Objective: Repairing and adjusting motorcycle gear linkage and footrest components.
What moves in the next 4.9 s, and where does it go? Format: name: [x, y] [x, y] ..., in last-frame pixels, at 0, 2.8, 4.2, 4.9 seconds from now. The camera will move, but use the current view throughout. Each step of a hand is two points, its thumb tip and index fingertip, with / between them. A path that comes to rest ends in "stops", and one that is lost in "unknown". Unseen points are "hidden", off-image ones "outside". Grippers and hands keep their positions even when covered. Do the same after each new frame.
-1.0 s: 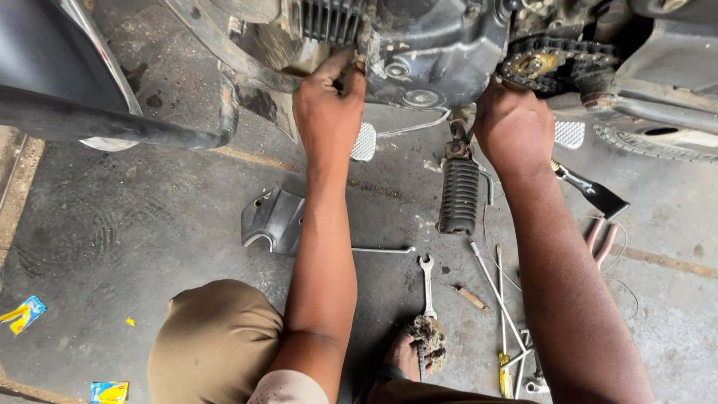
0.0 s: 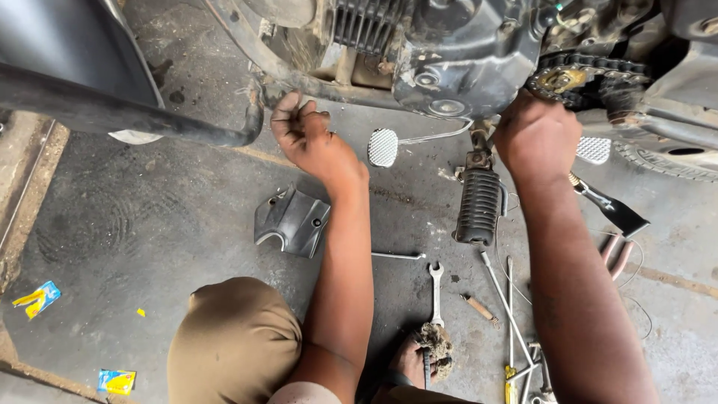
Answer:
silver offset ring spanner: [381, 255] [381, 255] [362, 266] [505, 218]
left hand: [313, 116]/[295, 97] [452, 181]/[451, 178] [534, 224]/[566, 199] [583, 140]/[605, 145]
right hand: [509, 109]/[517, 119] [601, 204]/[613, 204] [399, 277]/[406, 274] [620, 261]/[615, 240]

